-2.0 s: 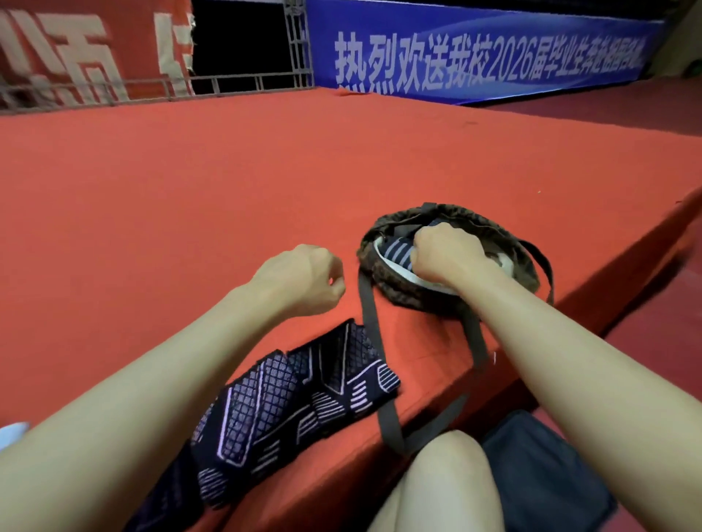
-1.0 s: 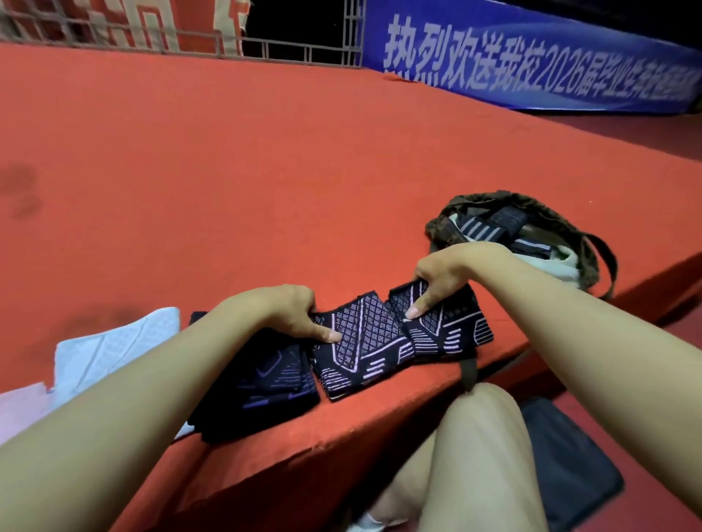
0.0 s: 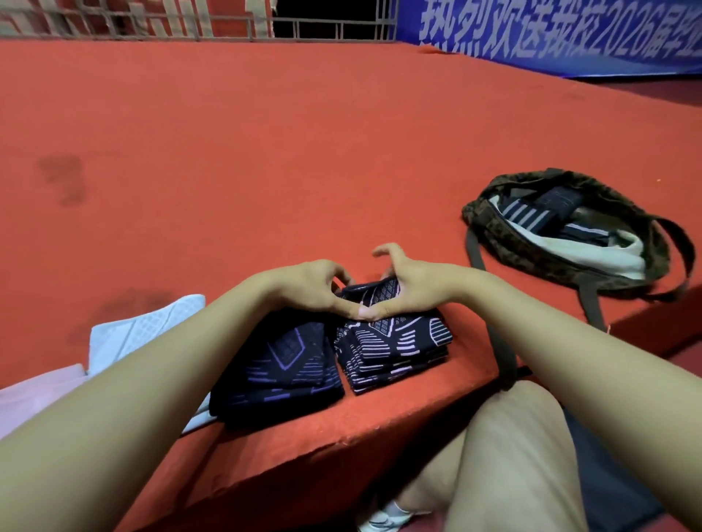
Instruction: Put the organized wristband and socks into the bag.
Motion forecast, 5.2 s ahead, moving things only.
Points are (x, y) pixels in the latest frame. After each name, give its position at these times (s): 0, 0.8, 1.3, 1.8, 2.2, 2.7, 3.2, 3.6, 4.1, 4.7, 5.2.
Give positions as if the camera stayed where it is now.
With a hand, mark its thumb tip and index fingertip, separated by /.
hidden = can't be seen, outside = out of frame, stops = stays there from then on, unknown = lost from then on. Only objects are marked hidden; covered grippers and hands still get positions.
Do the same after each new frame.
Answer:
leopard-print tote bag: (568, 236) (568, 236) (568, 236) (574, 231) (571, 226) (578, 225) (576, 227) (589, 230) stops
black and pink patterned sock stack: (397, 324) (461, 251) (635, 194) (602, 209) (578, 211) (576, 223) (569, 241) (597, 230) stops
black and pink patterned sock stack: (386, 369) (458, 293) (617, 232) (590, 240) (578, 234) hidden hidden hidden hidden hidden hidden
navy and purple sock stack: (280, 371) (280, 371) (280, 371) (280, 371) (280, 371) (280, 371) (280, 371) (280, 371) (280, 371) (292, 350) (336, 285)
left hand: (369, 313)/(354, 296) (465, 229)/(437, 240) (620, 268)/(608, 254) (575, 266)/(574, 262) (586, 263)/(587, 262) (606, 257)/(596, 249) (576, 276)/(578, 258) (487, 235)/(509, 244) (283, 272)/(279, 268) (295, 312)/(280, 310) (321, 251)/(324, 253)
right hand: (363, 318)/(374, 259) (454, 247)/(459, 238) (643, 194)/(643, 190) (611, 216)/(608, 218) (586, 226)/(576, 227) (601, 260)/(631, 265) (597, 227)/(613, 234) (546, 184)/(541, 189) (293, 254)/(306, 288) (292, 318)/(303, 316) (349, 249)/(349, 254)

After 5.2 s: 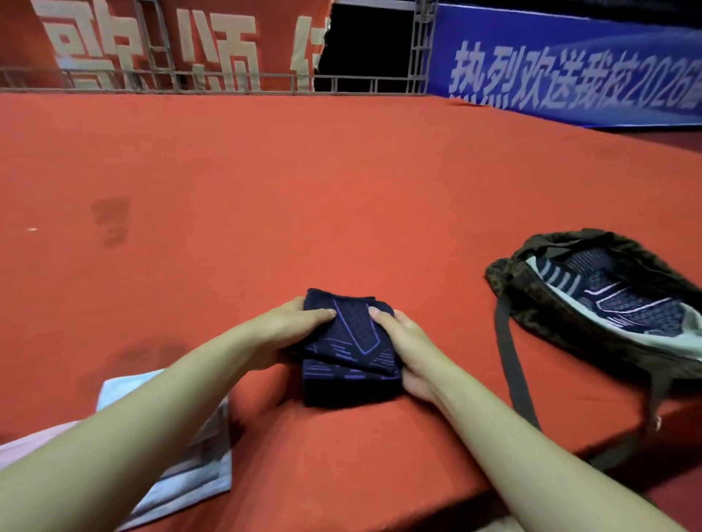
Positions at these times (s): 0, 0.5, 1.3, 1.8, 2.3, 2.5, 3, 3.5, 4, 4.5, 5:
leopard-print tote bag: (603, 307) (603, 307) (603, 307) (603, 307) (603, 307) (603, 307) (603, 307) (603, 307) (603, 307) (613, 321) (615, 294)
navy and purple sock stack: (349, 346) (558, 274) (620, 317) (622, 307) (645, 302) stops
white sock stack: (170, 444) (170, 444) (170, 444) (170, 444) (170, 444) (170, 444) (121, 465) (257, 368) (566, 269) (575, 234) (582, 236)
left hand: (335, 312)/(339, 313) (550, 251)/(551, 268) (579, 297)/(557, 304) (602, 283)/(560, 268) (417, 291)/(404, 299) (275, 302)/(271, 312) (141, 438)/(118, 412) (243, 346)/(243, 328) (525, 245)/(535, 259) (542, 284)/(536, 292) (569, 211)/(566, 215)
right hand: (364, 311)/(364, 314) (578, 249)/(587, 240) (647, 296)/(675, 302) (640, 294)/(687, 278) (473, 278)/(479, 288) (353, 314)/(360, 324) (175, 390)/(215, 404) (279, 354)/(273, 338) (563, 267)/(542, 256) (580, 233)/(564, 229) (557, 250)/(558, 252)

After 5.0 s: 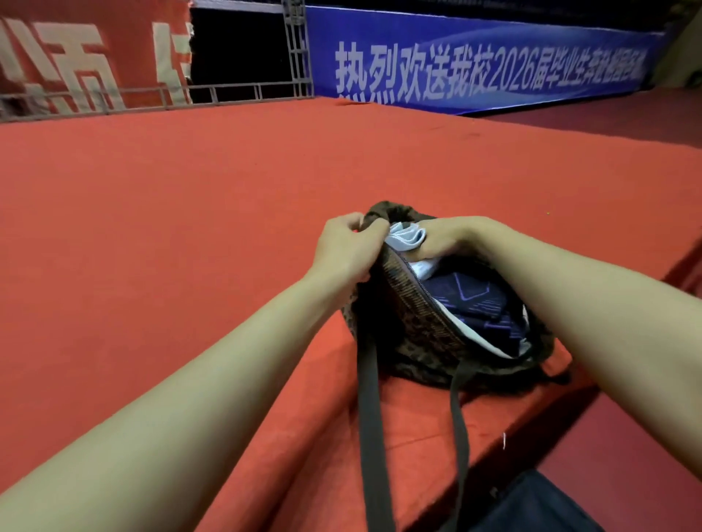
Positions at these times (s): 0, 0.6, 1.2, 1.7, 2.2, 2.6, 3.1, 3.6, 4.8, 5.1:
leopard-print tote bag: (439, 313) (431, 320) (409, 328) (409, 328) (409, 328) (409, 328) (409, 328) (447, 323) (455, 341) (454, 344)
white sock stack: (409, 247) (397, 278) (414, 279) stops
pink sock stack: outside outside outside outside outside outside (437, 248) (457, 253) (454, 265) (447, 281)
left hand: (379, 227)/(374, 234) (377, 254)/(359, 273) (160, 349)/(174, 362) outside outside outside (330, 281)/(338, 305) (469, 409)/(470, 361) (482, 231)/(494, 218) (462, 252)/(480, 251)
right hand: (391, 266)/(399, 264) (401, 267)/(405, 263) (211, 294)/(239, 297) outside outside outside (440, 265)/(433, 214) (482, 247)/(466, 232) (470, 269)/(464, 275) (468, 279)/(456, 281)

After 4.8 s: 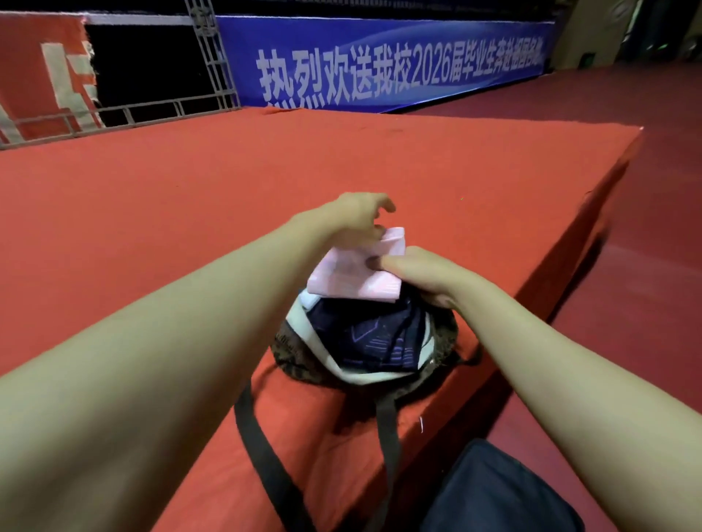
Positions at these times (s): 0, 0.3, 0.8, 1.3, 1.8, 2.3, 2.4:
leopard-print tote bag: (367, 340) (367, 343) (354, 327) (357, 324) (347, 327) (339, 314) (333, 318)
pink sock stack: (360, 267) (356, 282) (362, 264) (376, 270) (368, 284) (349, 275) (345, 270)
left hand: (375, 231)/(388, 216) (367, 252)/(385, 248) (359, 212)/(358, 216) (344, 203)/(353, 209) (289, 243)/(305, 214) (259, 229)/(262, 206) (249, 253)/(250, 229)
right hand: (370, 269)/(368, 274) (367, 279)/(359, 282) (383, 260)/(395, 261) (402, 308)/(387, 267) (344, 267)/(354, 265) (346, 274)/(366, 274) (343, 275)/(358, 270)

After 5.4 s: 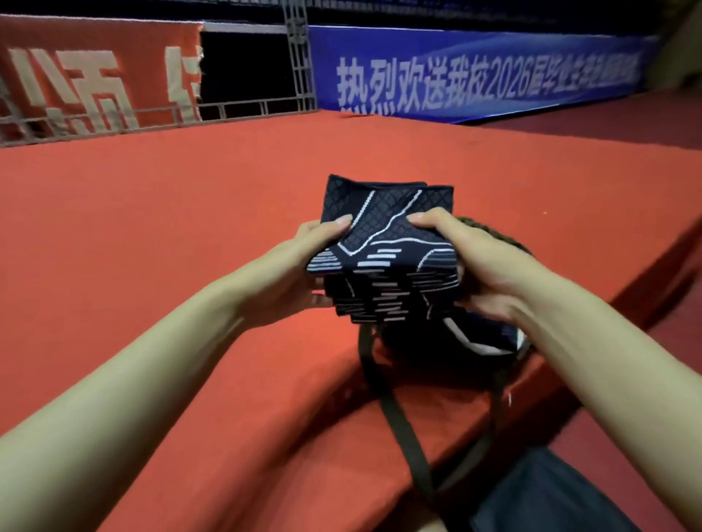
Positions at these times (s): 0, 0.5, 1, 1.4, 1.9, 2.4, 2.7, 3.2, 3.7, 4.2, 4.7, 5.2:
leopard-print tote bag: (455, 335) (451, 309) (452, 285) (438, 302) (442, 284) (439, 291) (446, 276) (397, 319) stops
black and white patterned sock stack: (386, 247) (488, 228) (464, 226) (440, 230) (438, 215) (438, 215) (438, 215) (438, 215) (350, 270) (365, 267) (372, 251) (400, 236)
left hand: (349, 218)/(355, 233) (409, 265)/(372, 271) (412, 225)/(416, 220) (371, 224)/(366, 228) (376, 219)/(359, 240) (417, 267)/(423, 286) (380, 220)/(388, 224) (315, 137)/(314, 137) (313, 274)/(299, 322) (300, 294)/(297, 310) (347, 250)/(340, 246) (378, 264)/(356, 281)
right hand: (404, 222)/(398, 243) (468, 238)/(459, 241) (455, 237)/(463, 232) (415, 265)/(414, 260) (425, 215)/(436, 206) (481, 289)/(507, 290) (485, 313)/(500, 294) (355, 186)/(390, 218) (334, 291)/(343, 240) (345, 253)/(380, 236) (353, 234)/(368, 233) (405, 212)/(408, 211)

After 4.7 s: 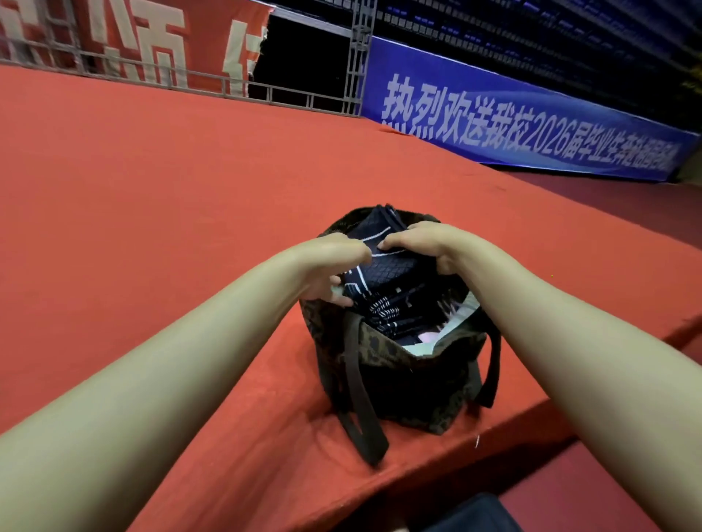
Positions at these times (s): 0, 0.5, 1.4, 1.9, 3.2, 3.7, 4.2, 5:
leopard-print tote bag: (397, 335) (397, 335) (397, 335) (397, 335) (410, 313) (391, 331) stops
black and white patterned sock stack: (389, 272) (417, 265) (403, 304) (406, 323) (384, 283) stops
left hand: (368, 265)/(361, 259) (390, 284)/(366, 294) (365, 277)/(365, 283) (364, 273)/(358, 293) (346, 240)/(363, 250) (352, 285)/(333, 251) (376, 347)/(377, 280) (361, 225)/(378, 222)
right hand: (376, 251)/(388, 253) (428, 244)/(430, 244) (412, 292)/(413, 304) (419, 331)/(423, 337) (453, 298)/(472, 299) (379, 304)/(400, 312) (367, 295)/(371, 297) (395, 209)/(390, 224)

